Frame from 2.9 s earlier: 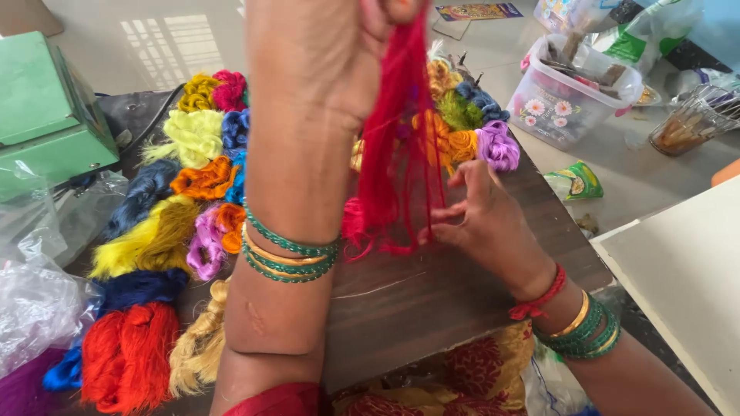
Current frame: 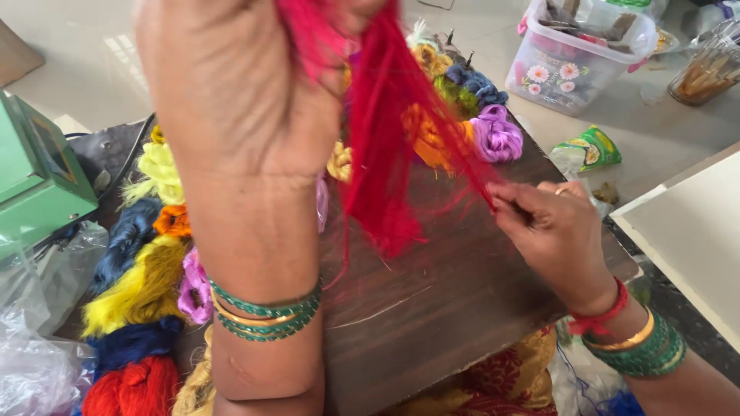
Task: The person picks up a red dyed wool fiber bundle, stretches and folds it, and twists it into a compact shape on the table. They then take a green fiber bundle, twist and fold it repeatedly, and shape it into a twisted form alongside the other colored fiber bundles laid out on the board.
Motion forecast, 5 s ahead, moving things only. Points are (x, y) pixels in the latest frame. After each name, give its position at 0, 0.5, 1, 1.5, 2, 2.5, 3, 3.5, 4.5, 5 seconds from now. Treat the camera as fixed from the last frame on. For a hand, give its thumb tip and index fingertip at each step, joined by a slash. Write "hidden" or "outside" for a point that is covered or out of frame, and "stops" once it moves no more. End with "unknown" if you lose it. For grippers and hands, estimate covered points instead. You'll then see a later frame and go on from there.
long crimson red fiber bundle: (379, 110) (351, 85) (396, 107) (268, 94) (123, 123) (366, 117) (414, 65) (490, 178) (539, 152) (507, 188)
left hand: outside outside outside outside outside outside outside (523, 69)/(485, 79) (545, 21)/(512, 42) (543, 29)/(508, 51)
right hand: (496, 209)/(491, 189) (522, 212)/(516, 179) (581, 143)/(587, 109) (474, 151)/(460, 144) (449, 214)/(430, 202) (414, 120)/outside (563, 158)/(527, 154) (619, 54)/(606, 2) (637, 227)/(621, 228) (650, 137)/(632, 60)

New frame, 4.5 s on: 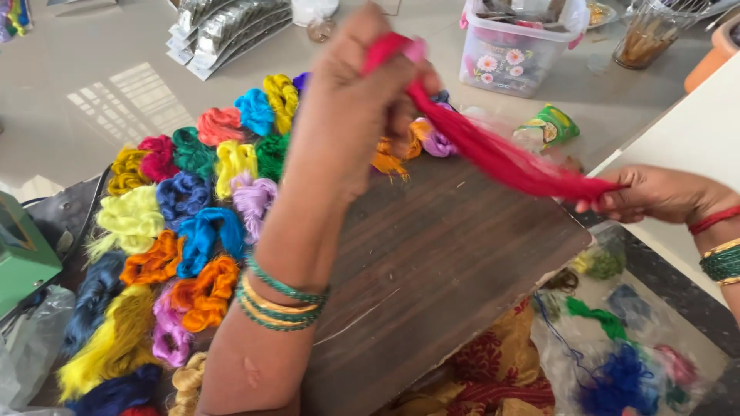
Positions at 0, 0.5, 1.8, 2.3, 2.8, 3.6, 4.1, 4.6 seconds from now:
long crimson red fiber bundle: (480, 148) (416, 197) (408, 198) (439, 150) (444, 212) (469, 175) (473, 202) (475, 153)
left hand: (417, 45)/(396, 67) (411, 56)/(388, 78) (423, 90)/(414, 97) (367, 38)/(348, 55) (432, 101)/(419, 112) (421, 63)/(405, 81) (458, 105)/(437, 115) (337, 113)/(348, 114)
right hand: (597, 199)/(584, 202) (568, 119)/(541, 51) (457, 69)/(414, 74) (596, 190)/(598, 187) (536, 134)/(512, 82) (619, 232)/(592, 215) (499, 128)/(447, 89) (616, 184)/(584, 189)

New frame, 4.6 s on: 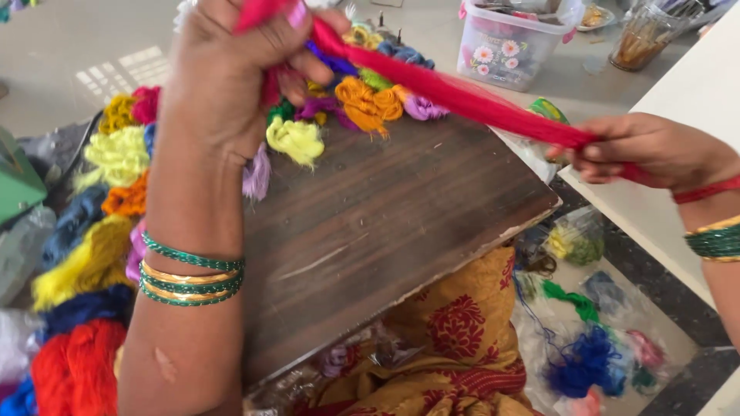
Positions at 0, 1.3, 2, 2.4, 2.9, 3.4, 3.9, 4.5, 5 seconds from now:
long crimson red fiber bundle: (445, 95) (316, 154) (311, 160) (304, 165) (326, 148) (424, 172) (365, 185) (392, 220) (356, 159)
left hand: (302, 10)/(311, 13) (251, 136)/(247, 146) (248, 133)/(244, 144) (248, 132)/(243, 145) (222, 127)/(222, 132) (308, 174)/(293, 179) (302, 164)/(292, 168) (288, 158)/(284, 161) (261, 144)/(266, 148)
right hand: (589, 149)/(560, 156) (324, 172)/(315, 175) (318, 183)/(312, 190) (313, 191)/(306, 199) (357, 171)/(341, 179) (604, 141)/(590, 135) (385, 176)/(354, 159) (582, 155)/(569, 133) (394, 166)/(372, 140)

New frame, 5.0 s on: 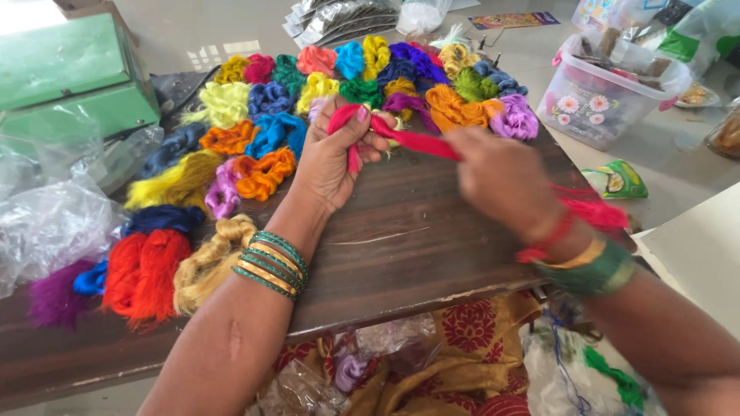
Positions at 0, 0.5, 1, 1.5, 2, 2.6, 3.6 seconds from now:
long crimson red fiber bundle: (437, 147) (474, 205) (438, 168) (430, 197) (417, 189) (468, 185) (469, 167)
left hand: (363, 110)/(365, 115) (401, 153)/(393, 154) (378, 124)/(376, 125) (339, 105)/(331, 113) (363, 109)/(355, 115) (377, 132)/(371, 129) (369, 130)/(352, 135)
right hand: (468, 163)/(455, 135) (653, 265)/(636, 228) (456, 175)/(450, 161) (653, 227)/(644, 219) (387, 159)/(372, 114) (646, 228)/(625, 221) (620, 202)/(584, 195)

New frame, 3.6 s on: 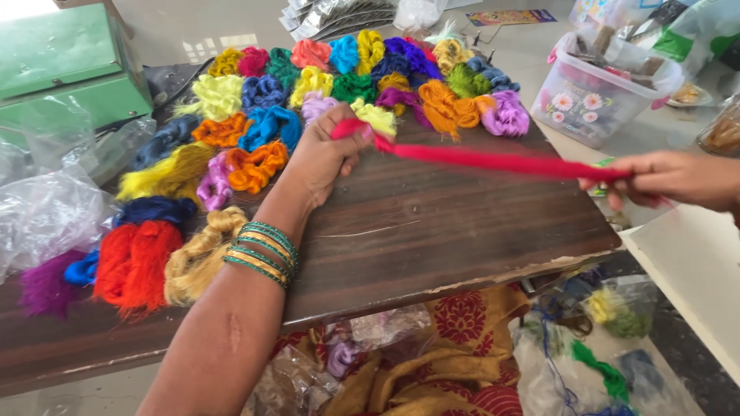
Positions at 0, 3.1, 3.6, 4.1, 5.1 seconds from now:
long crimson red fiber bundle: (468, 158) (359, 169) (429, 161) (434, 111) (488, 81)
left hand: (367, 126)/(350, 131) outside outside outside (380, 28)/(363, 3)
right hand: (621, 187)/(586, 182) (719, 15)/outside (458, 100)/(438, 114) (621, 177)/(602, 167) (607, 148)/(591, 169)

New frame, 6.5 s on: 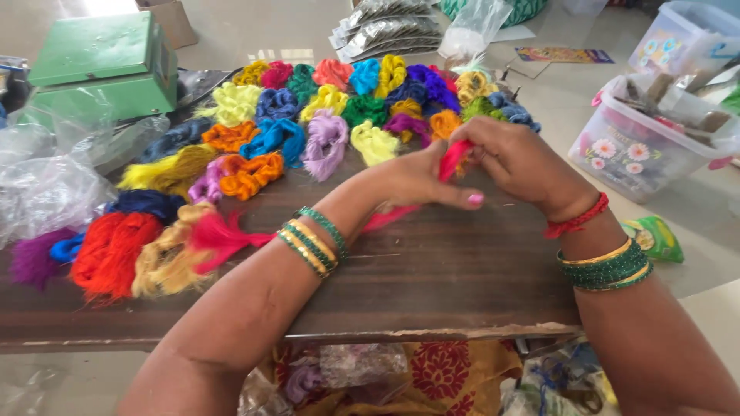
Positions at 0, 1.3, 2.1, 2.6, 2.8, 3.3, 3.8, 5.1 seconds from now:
long crimson red fiber bundle: (387, 216) (364, 234) (360, 228) (366, 221) (362, 218) (362, 224) (375, 225) (359, 217)
left hand: (474, 200)/(454, 143) (417, 181)/(423, 191) (397, 166)/(404, 164) (397, 158)/(387, 135) (404, 156)/(393, 126) (408, 177)/(400, 145) (409, 175)/(410, 166) (396, 158)/(403, 165)
right hand: (473, 156)/(458, 142) (401, 157)/(403, 153) (406, 177)/(402, 169) (409, 174)/(404, 168) (412, 173)/(412, 162) (407, 180)/(389, 163) (414, 179)/(397, 163) (409, 172)/(402, 163)

